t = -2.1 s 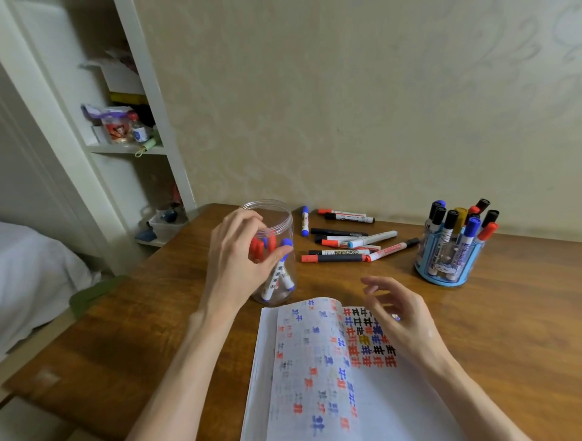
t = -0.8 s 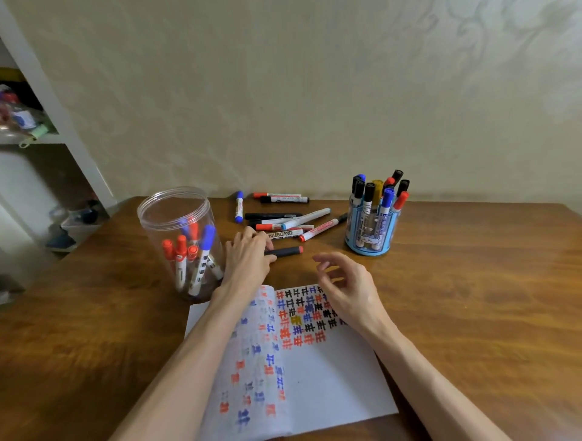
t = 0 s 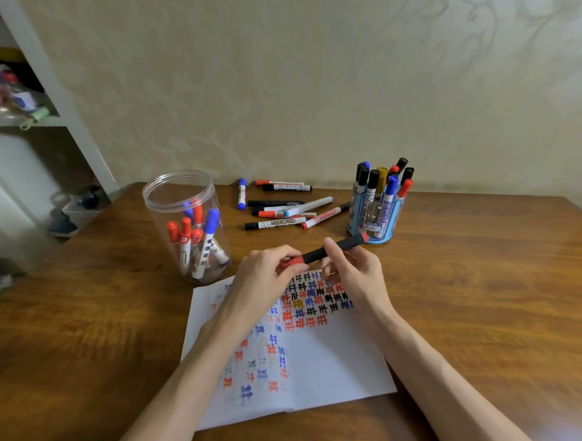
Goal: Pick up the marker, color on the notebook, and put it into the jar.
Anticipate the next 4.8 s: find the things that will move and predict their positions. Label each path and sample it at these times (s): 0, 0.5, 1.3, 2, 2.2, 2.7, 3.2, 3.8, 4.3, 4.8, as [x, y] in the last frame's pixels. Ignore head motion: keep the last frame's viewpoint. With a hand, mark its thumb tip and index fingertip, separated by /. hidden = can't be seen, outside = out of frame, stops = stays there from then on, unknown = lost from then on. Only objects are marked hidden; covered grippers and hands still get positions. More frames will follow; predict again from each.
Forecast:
black marker with red cap: [324, 252] [331, 250] [365, 275] [363, 282] [363, 282] [363, 281] [364, 281] stops
left hand: [306, 265]/[303, 252] [299, 266]/[303, 276] [303, 273]/[305, 266] [306, 276]/[306, 265] [306, 277]/[307, 264] [306, 282]/[309, 271] [306, 280]/[308, 262] stops
right hand: [325, 239]/[322, 262] [321, 244]/[319, 260] [338, 278]/[342, 287] [335, 287]/[338, 296] [335, 287]/[338, 294] [335, 286]/[339, 295] [336, 286]/[340, 295] [342, 284]/[345, 288] [337, 291]/[341, 297] [340, 291]/[343, 298]

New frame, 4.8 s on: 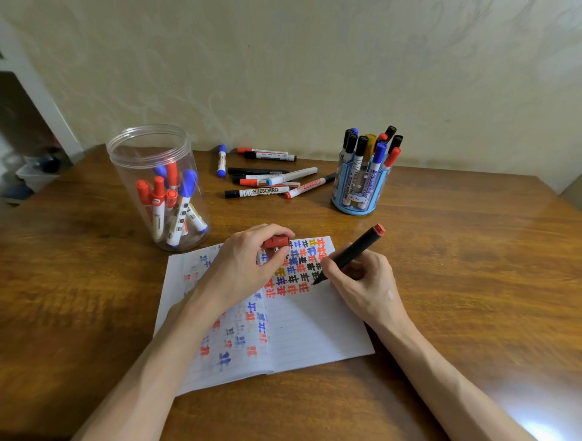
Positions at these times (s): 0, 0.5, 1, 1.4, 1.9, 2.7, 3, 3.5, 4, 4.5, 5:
black marker with red cap: [351, 252] [353, 252] [353, 253] [351, 254] [355, 251] [351, 253] [363, 242] [321, 251] [318, 260] [296, 244] [118, 85]
left hand: [289, 248]/[294, 233] [289, 249]/[294, 233] [289, 248]/[294, 233] [289, 249]/[294, 233] [288, 249]/[294, 232] [290, 253]/[295, 233] [303, 263]/[307, 243] [296, 256]/[301, 242] [291, 256]/[296, 242] [289, 234]/[285, 227] [81, 39]/outside
right hand: [323, 259]/[326, 266] [325, 258]/[329, 265] [325, 260]/[327, 266] [323, 263]/[326, 268] [329, 256]/[331, 264] [325, 262]/[329, 269] [337, 242]/[337, 243] [340, 238]/[318, 243] [325, 263]/[321, 256] [308, 259]/[302, 246] [249, 228]/[249, 209]

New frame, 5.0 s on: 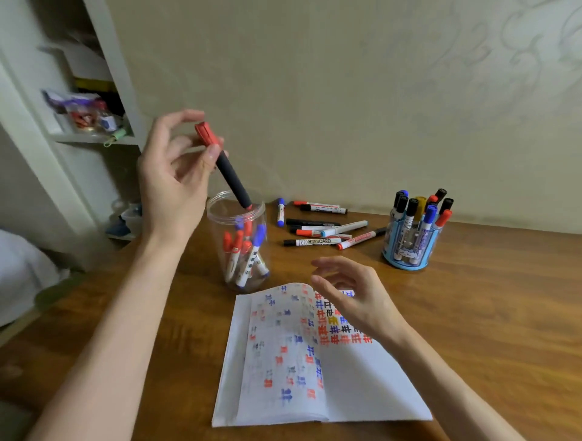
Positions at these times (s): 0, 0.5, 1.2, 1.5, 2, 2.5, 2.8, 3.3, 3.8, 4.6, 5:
black marker with red cap: [226, 168] [252, 239] stops
white marker with red print and black cap: [361, 239] [361, 239] [363, 237] [359, 252] [327, 276] [390, 277] [395, 283] [413, 286] [416, 303] stops
left hand: [217, 148]/[199, 120] [220, 200]/[224, 198] [292, 254]/[293, 241] [312, 265]/[315, 252] [311, 268]/[310, 257] [373, 316]/[366, 295] [359, 300]/[365, 306] [344, 298]/[348, 286] [345, 303]/[345, 292] stops
right hand: [311, 279]/[310, 261] [283, 274]/[283, 258] [353, 256]/[344, 233] [355, 257]/[347, 244] [327, 276]/[321, 262] [371, 282]/[372, 292] [376, 281]/[375, 297] [387, 288]/[390, 297] [386, 311]/[389, 317] stops

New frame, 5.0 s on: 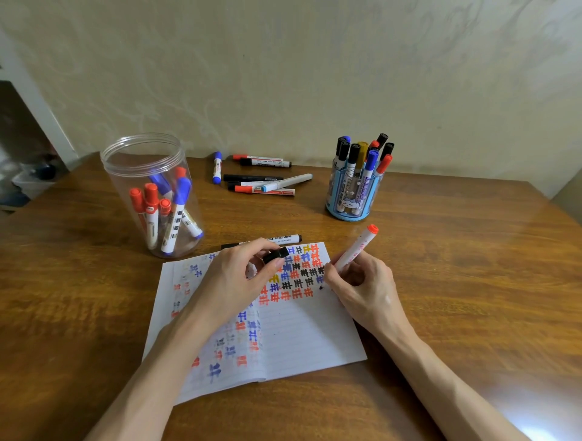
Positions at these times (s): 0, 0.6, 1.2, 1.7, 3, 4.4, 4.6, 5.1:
white marker with red print and black cap: [352, 253] [352, 253] [348, 257] [350, 254] [329, 261] [110, 303] outside hidden
left hand: [281, 260]/[281, 246] [280, 259]/[280, 246] [280, 259]/[280, 247] [280, 259]/[280, 246] [291, 278]/[292, 264] [94, 261]/[108, 239] outside outside
right hand: [323, 266]/[329, 271] [325, 267]/[332, 272] [319, 272]/[326, 277] [323, 269]/[330, 275] [317, 265]/[313, 262] [207, 290]/[192, 282] [121, 321]/[95, 317] [64, 328]/[42, 330]

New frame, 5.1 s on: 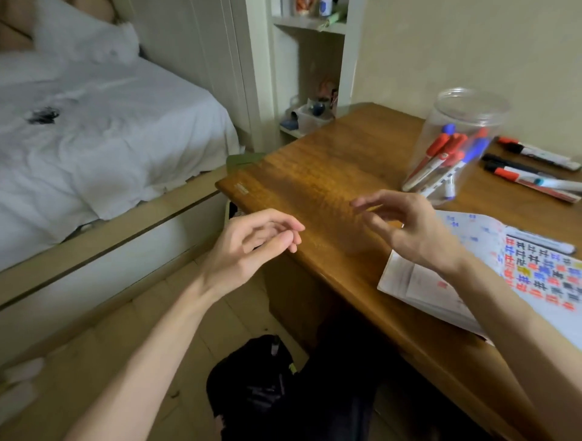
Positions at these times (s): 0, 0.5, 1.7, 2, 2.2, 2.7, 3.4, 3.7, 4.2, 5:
white whiteboard marker with black cap: [530, 237] [530, 237] [559, 229] outside outside outside outside outside outside outside
left hand: [288, 236]/[300, 232] [443, 224]/[453, 223] [549, 228]/[552, 220] outside outside outside/[551, 277] [568, 257]/[569, 248] [569, 262]/[571, 252] [573, 261]/[571, 251] [566, 260]/[566, 251]
right hand: [366, 212]/[355, 207] [496, 238]/[480, 223] outside outside outside outside outside outside outside outside

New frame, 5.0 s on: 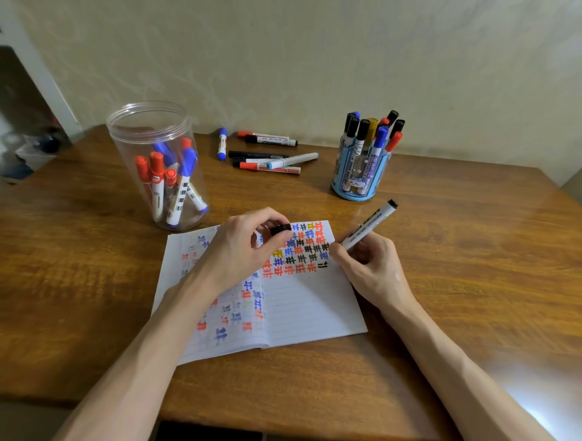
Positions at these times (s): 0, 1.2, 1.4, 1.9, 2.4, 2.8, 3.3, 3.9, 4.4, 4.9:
white whiteboard marker with black cap: [364, 229] [364, 229] [362, 230] [374, 225] [345, 233] [337, 243] [329, 242] [323, 247] [244, 220] [165, 163]
left hand: [290, 235]/[289, 225] [290, 234]/[290, 226] [290, 234]/[289, 225] [293, 242]/[294, 228] [298, 254]/[301, 237] [300, 250]/[299, 231] [295, 247]/[296, 232] [291, 246]/[298, 234] [244, 192]/[246, 187] [142, 124]/[149, 106]
right hand: [331, 245]/[334, 251] [332, 244]/[333, 251] [330, 244]/[333, 250] [340, 235]/[343, 234] [327, 238]/[329, 235] [333, 233]/[324, 238] [338, 237]/[326, 236] [326, 252]/[323, 243] [276, 265]/[268, 252] [252, 245]/[244, 236]

